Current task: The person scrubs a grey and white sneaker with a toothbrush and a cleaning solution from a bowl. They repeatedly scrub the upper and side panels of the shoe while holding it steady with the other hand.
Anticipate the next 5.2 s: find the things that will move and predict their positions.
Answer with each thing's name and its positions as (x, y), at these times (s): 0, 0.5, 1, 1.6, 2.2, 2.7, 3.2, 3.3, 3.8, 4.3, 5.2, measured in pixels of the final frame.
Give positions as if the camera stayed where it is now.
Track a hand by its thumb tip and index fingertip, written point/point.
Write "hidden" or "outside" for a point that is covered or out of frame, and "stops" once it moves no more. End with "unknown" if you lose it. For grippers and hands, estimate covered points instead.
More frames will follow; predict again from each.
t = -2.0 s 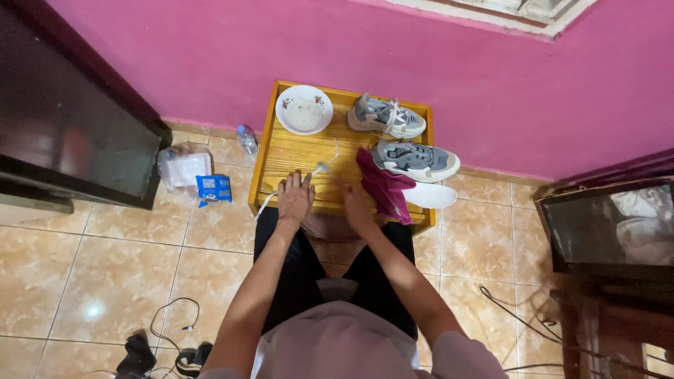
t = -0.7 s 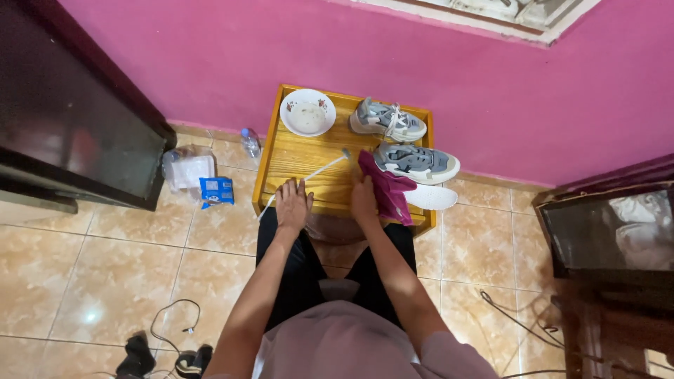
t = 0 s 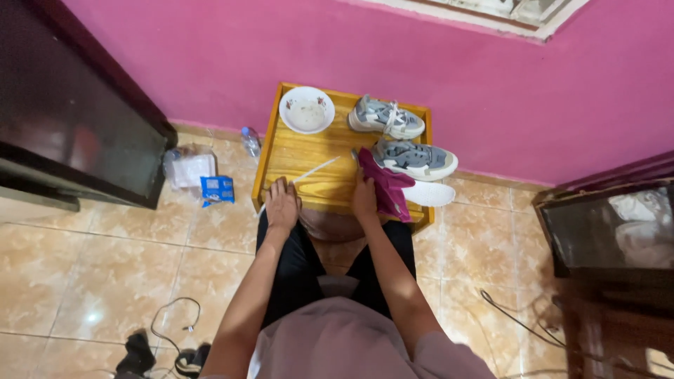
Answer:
toothbrush: (359, 167) (344, 180) (348, 184) stops
white shoelace: (295, 180) (293, 188) (332, 227) (366, 253) (334, 245) (360, 241) (351, 227) (352, 239) (356, 180) (402, 116) (352, 137)
left hand: (299, 197)/(291, 182) (285, 198)/(287, 186) (334, 207)/(338, 192) (357, 244)/(365, 236) (380, 231)/(385, 226) (354, 234)/(367, 227) (343, 216)/(349, 222) (358, 224)/(359, 224) (358, 162)/(353, 167) (402, 127)/(405, 126) (388, 152)/(400, 134)
right hand: (359, 190)/(361, 167) (357, 200)/(356, 179) (322, 230)/(346, 190) (410, 240)/(400, 250) (368, 244)/(368, 222) (372, 213)/(366, 230) (355, 240)/(348, 241) (343, 240)/(337, 253) (393, 239)/(380, 237) (402, 237)/(388, 232) (401, 236)/(388, 231)

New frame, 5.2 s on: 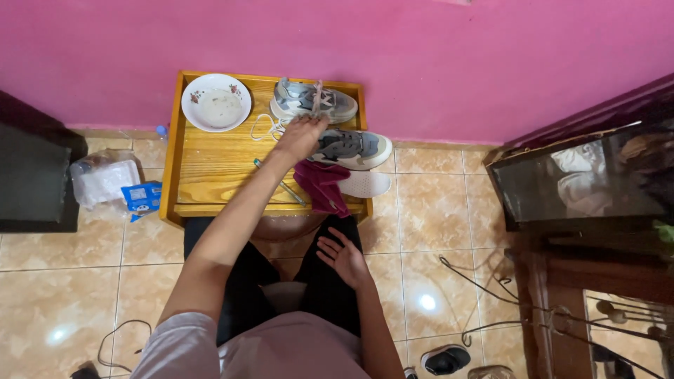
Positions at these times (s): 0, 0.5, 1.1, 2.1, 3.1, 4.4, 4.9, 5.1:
grey and white sneaker: (345, 147) (339, 139) (220, 205) (208, 208) (212, 212) (205, 202) (202, 200) (199, 196)
toothbrush: (281, 183) (281, 183) (281, 183) (281, 183) (281, 183) (281, 183) (289, 183) (282, 169)
left hand: (316, 144)/(326, 121) (322, 124)/(330, 124) (216, 208)/(215, 206) (210, 193)/(197, 183) (214, 218)/(211, 215) (174, 178)/(154, 169) (154, 196)/(133, 170) (154, 195)/(134, 160)
right hand: (340, 234)/(328, 228) (337, 237)/(330, 229) (248, 222)/(232, 188) (206, 194)/(229, 159) (231, 222)/(230, 211) (229, 195)/(222, 186) (291, 196)/(294, 184) (302, 187)/(303, 177)

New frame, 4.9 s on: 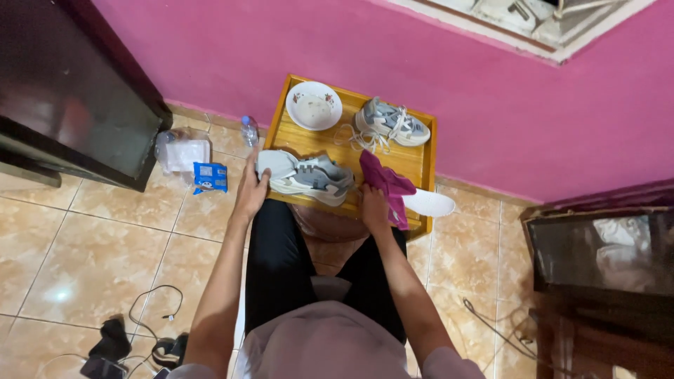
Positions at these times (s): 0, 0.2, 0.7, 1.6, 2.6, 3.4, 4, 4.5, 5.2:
grey and white sneaker: (307, 177) (308, 173) (309, 176) (297, 158) (311, 172) stops
toothbrush: (359, 186) (357, 170) (330, 115) (327, 111) (348, 193) (353, 206) (347, 209) (336, 211) (341, 216)
left hand: (270, 164)/(256, 140) (270, 164)/(263, 131) (286, 166)/(276, 142) (276, 179)/(255, 154) (289, 201)/(286, 167) (287, 189)/(295, 169) stops
right hand: (360, 198)/(364, 188) (372, 191)/(375, 183) (339, 128)/(339, 125) (334, 122)/(335, 123) (353, 209)/(349, 204) (348, 206)/(350, 199) (346, 210)/(345, 202) (341, 206)/(337, 199) (340, 211)/(335, 202)

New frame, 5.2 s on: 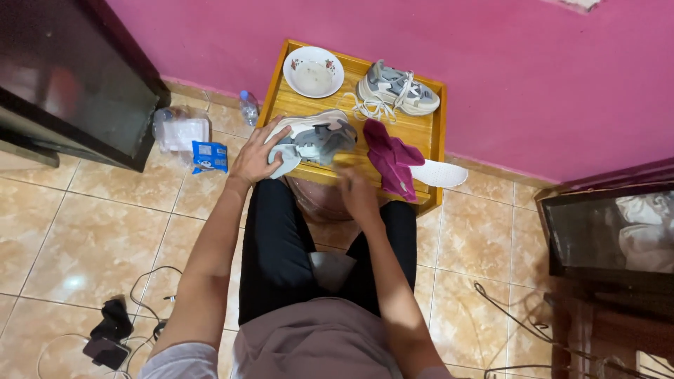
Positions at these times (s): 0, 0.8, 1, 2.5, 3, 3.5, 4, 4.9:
toothbrush: (336, 166) (342, 137) (329, 146) (331, 159) (331, 156) (331, 162) (316, 165) (345, 156)
left hand: (280, 152)/(292, 127) (283, 142)/(293, 118) (284, 145)/(294, 119) (285, 146)/(296, 122) (282, 140)/(290, 131) (296, 154)/(290, 132) stops
right hand: (340, 177)/(335, 169) (350, 152)/(352, 162) (339, 157)/(335, 160) (336, 169)/(336, 166) (341, 170)/(335, 169) (333, 171)/(331, 165) (319, 180)/(314, 167) (347, 169)/(345, 161)

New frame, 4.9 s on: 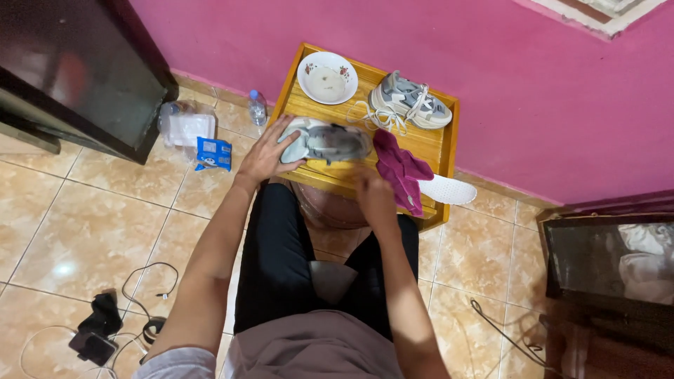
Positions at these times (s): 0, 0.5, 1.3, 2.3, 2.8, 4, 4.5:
toothbrush: (355, 165) (337, 172) (341, 164) (327, 169) (331, 169) (356, 77) (359, 156)
left hand: (306, 160)/(302, 132) (293, 160)/(304, 138) stops
right hand: (356, 179)/(354, 171) (346, 186)/(336, 171) (346, 174)/(340, 165) (334, 181)/(325, 171) (343, 179)/(332, 171) (372, 93)/(368, 85) (360, 176)/(361, 165)

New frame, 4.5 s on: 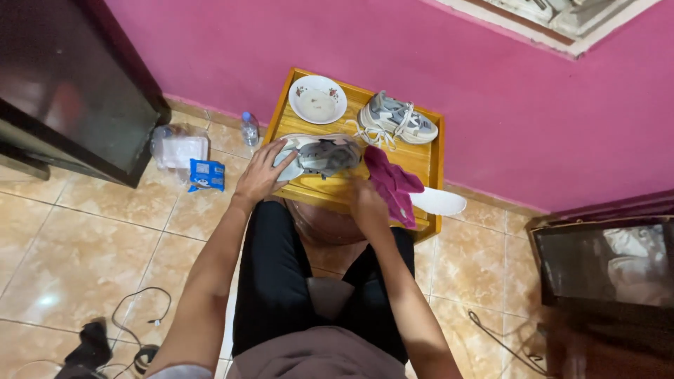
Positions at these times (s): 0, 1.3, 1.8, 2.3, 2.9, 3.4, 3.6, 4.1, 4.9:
toothbrush: (350, 174) (332, 180) (323, 187) (321, 188) (349, 179) (332, 189) (321, 188) (342, 181) (355, 181)
right hand: (352, 193)/(352, 182) (339, 189)/(336, 185) (335, 203)/(329, 194) (328, 201)/(323, 193) (350, 191)/(349, 184) (337, 197)/(331, 188) (328, 200)/(323, 192) (347, 195)/(339, 188) (361, 198)/(357, 191)

